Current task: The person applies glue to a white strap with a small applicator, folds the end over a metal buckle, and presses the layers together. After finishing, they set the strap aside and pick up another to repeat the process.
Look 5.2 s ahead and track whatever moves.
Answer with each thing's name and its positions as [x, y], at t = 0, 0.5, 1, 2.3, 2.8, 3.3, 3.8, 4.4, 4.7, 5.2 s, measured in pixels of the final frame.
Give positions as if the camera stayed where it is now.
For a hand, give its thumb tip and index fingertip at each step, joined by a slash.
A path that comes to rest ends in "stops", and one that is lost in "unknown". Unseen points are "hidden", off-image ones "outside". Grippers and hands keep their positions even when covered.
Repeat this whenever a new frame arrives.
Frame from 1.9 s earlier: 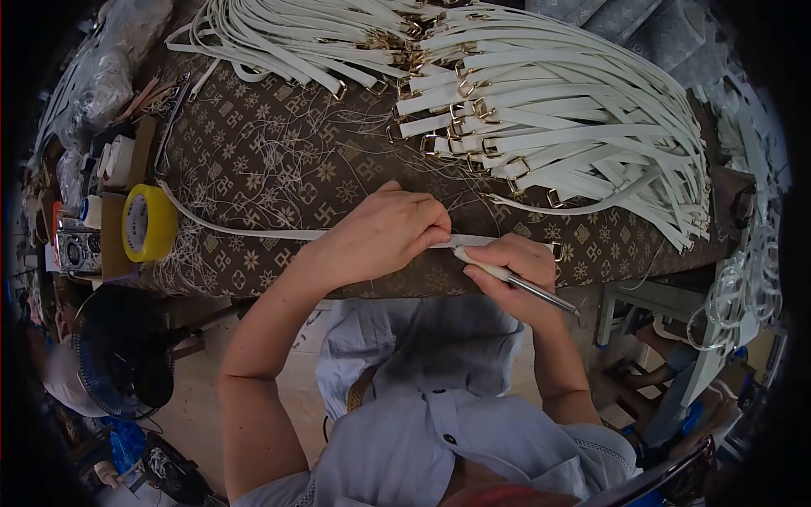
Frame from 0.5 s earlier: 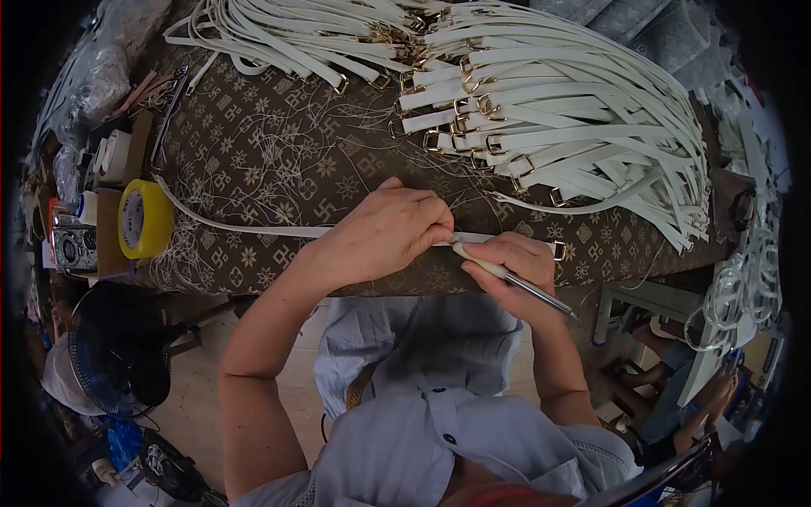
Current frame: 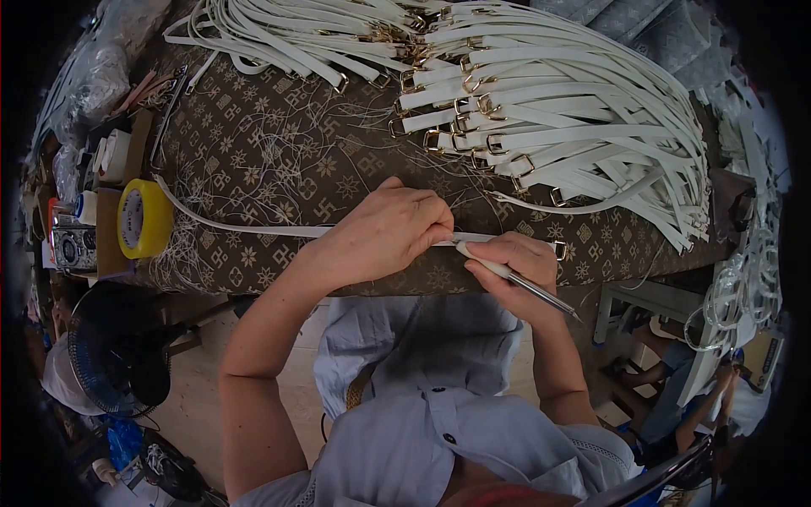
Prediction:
white strap with gold buckle: [312, 232] [314, 231] [313, 232] [317, 230] [316, 230] [317, 230] [373, 232] [358, 229] [358, 229] [342, 228]
metal applicator pen with white grip: [513, 276] [513, 278] [515, 279] hidden [512, 279] [510, 278] [544, 270] [558, 270] stops
left hand: [449, 237]/[437, 227] [446, 235]/[438, 228] [447, 234]/[438, 227] [442, 239]/[437, 233] [444, 236]/[436, 233] [444, 236]/[436, 230] [376, 146]/[371, 149] [462, 248]/[460, 242] [453, 252]/[450, 242] [456, 240]/[460, 235]

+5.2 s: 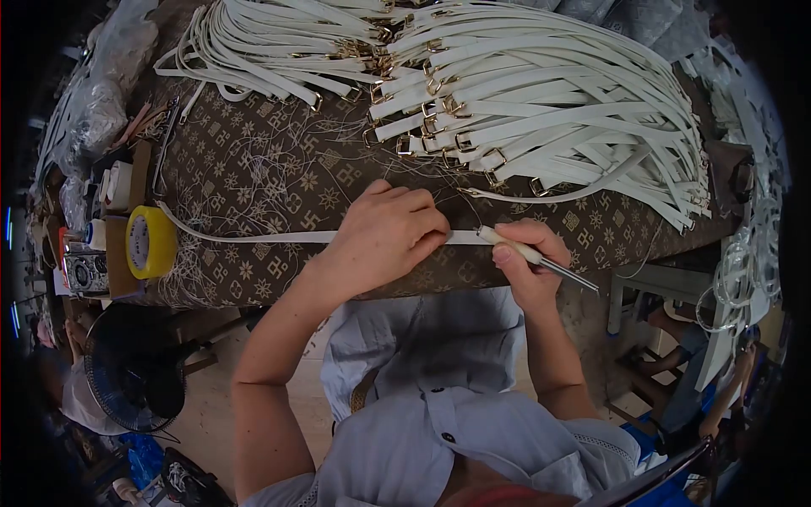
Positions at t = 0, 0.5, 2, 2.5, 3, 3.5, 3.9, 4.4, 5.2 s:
white strap with gold buckle: [324, 237] [325, 249] [460, 361] [468, 341] [462, 339] [463, 330] [457, 323] [463, 332] [464, 324]
metal applicator pen with white grip: [538, 258] [539, 257] [535, 379] [543, 381] [525, 385] [506, 377] [533, 366] [532, 363] [531, 355]
left hand: [434, 239]/[437, 234] [431, 255]/[424, 238] [468, 371]/[474, 355] [466, 358]/[465, 353] [443, 343]/[459, 346] [439, 337]/[458, 337] [454, 338]/[460, 336] [445, 340]/[460, 340] [437, 333]/[457, 339]

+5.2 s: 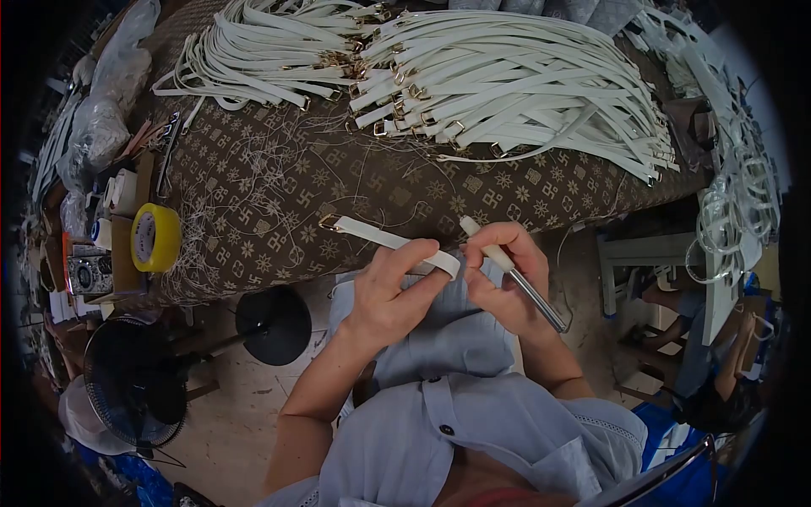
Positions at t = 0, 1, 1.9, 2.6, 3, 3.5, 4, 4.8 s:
white strap with gold buckle: [446, 262] [450, 250] [447, 257] [458, 272] [469, 278] [462, 277] [465, 277] [468, 266]
metal applicator pen with white grip: [511, 270] [494, 281] [524, 284] [507, 306] [525, 296] [522, 298] [511, 302] [535, 287]
left hand: [424, 277]/[442, 273] [432, 275]/[446, 257] [451, 282]/[446, 265] [465, 295]/[460, 278] [473, 298]/[470, 289] [467, 302]/[463, 285] [467, 298]/[470, 284] [455, 282]/[460, 276]
right hand: [465, 277]/[469, 243] [470, 253]/[473, 242] [481, 262]/[500, 248] [479, 296]/[474, 289] [482, 273]/[498, 287] [480, 278]/[496, 287] [485, 275]/[487, 299] [489, 274]/[505, 279]

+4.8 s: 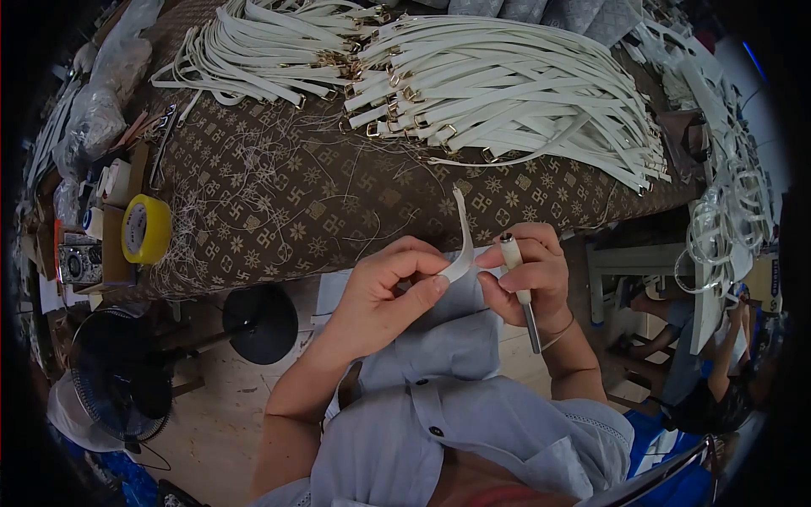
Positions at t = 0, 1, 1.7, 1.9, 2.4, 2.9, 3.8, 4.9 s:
white strap with gold buckle: [455, 267] [455, 263] [461, 271] [460, 272] [461, 267] [463, 268] [474, 265] [474, 266]
metal applicator pen with white grip: [521, 290] [525, 296] [511, 298] [509, 293] [519, 291] [501, 296] [522, 295] [516, 293]
left hand: [441, 282]/[447, 277] [438, 280]/[442, 266] [446, 285]/[452, 272] [446, 284]/[452, 271] [442, 281]/[448, 268] [447, 284]/[451, 271] [460, 282]/[462, 270] [458, 283]/[460, 269]
right hand: [476, 276]/[491, 281] [489, 296]/[493, 287] [481, 285]/[481, 278] [481, 281]/[477, 272] [482, 280]/[486, 273] [476, 287]/[478, 288] [489, 266]/[505, 285] [488, 267]/[495, 282]

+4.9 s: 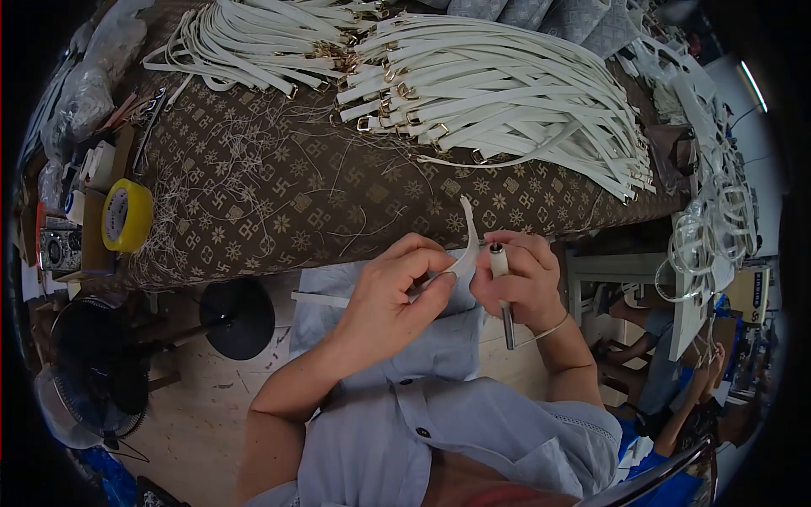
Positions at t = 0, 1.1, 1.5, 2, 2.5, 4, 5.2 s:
metal applicator pen with white grip: [503, 294] [515, 294] [549, 286] [533, 289] stops
right hand: [475, 268]/[483, 282] [467, 270]/[493, 269] [556, 299]/[521, 266] [522, 292]/[513, 274] stops

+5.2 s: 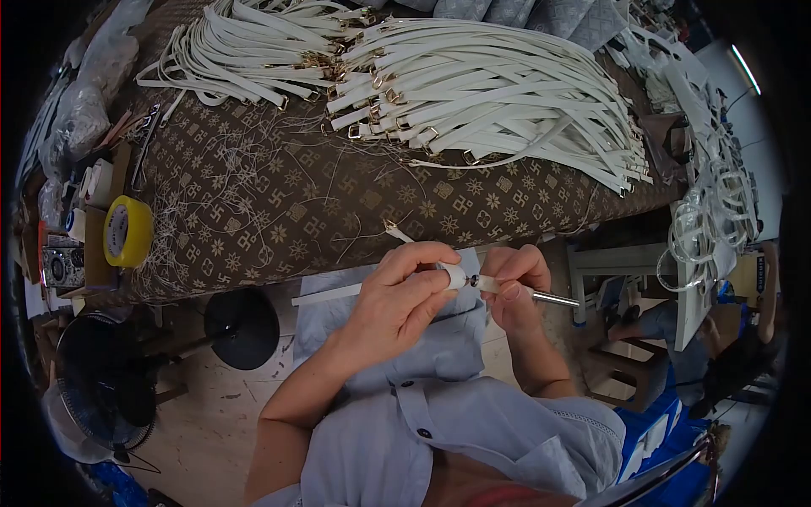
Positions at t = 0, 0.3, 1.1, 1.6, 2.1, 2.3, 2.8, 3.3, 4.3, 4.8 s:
white strap with gold buckle: [454, 275] [456, 275] [453, 279] [437, 263] [449, 282] [444, 283] [366, 220] [337, 184] [313, 208] [313, 210]
metal applicator pen with white grip: [525, 292] [524, 291] [525, 292] [534, 281] [517, 267] [503, 267] [482, 238] [484, 202] [481, 191] [481, 199]
left hand: [448, 296]/[448, 285] [450, 296]/[449, 286] [446, 294]/[448, 285] [438, 287]/[440, 278] [442, 302]/[452, 291] [435, 300]/[448, 298] [344, 238]/[343, 210] [300, 206]/[313, 183] [403, 224]/[397, 209] [392, 219]/[402, 206]
right hand: [509, 292]/[502, 277] [513, 292]/[502, 276] [516, 291]/[508, 280] [537, 276]/[516, 263] [510, 253]/[483, 211] [483, 245]/[459, 216] [437, 210]/[444, 186] [446, 192]/[449, 170] [461, 188]/[444, 179] [455, 194]/[443, 183]

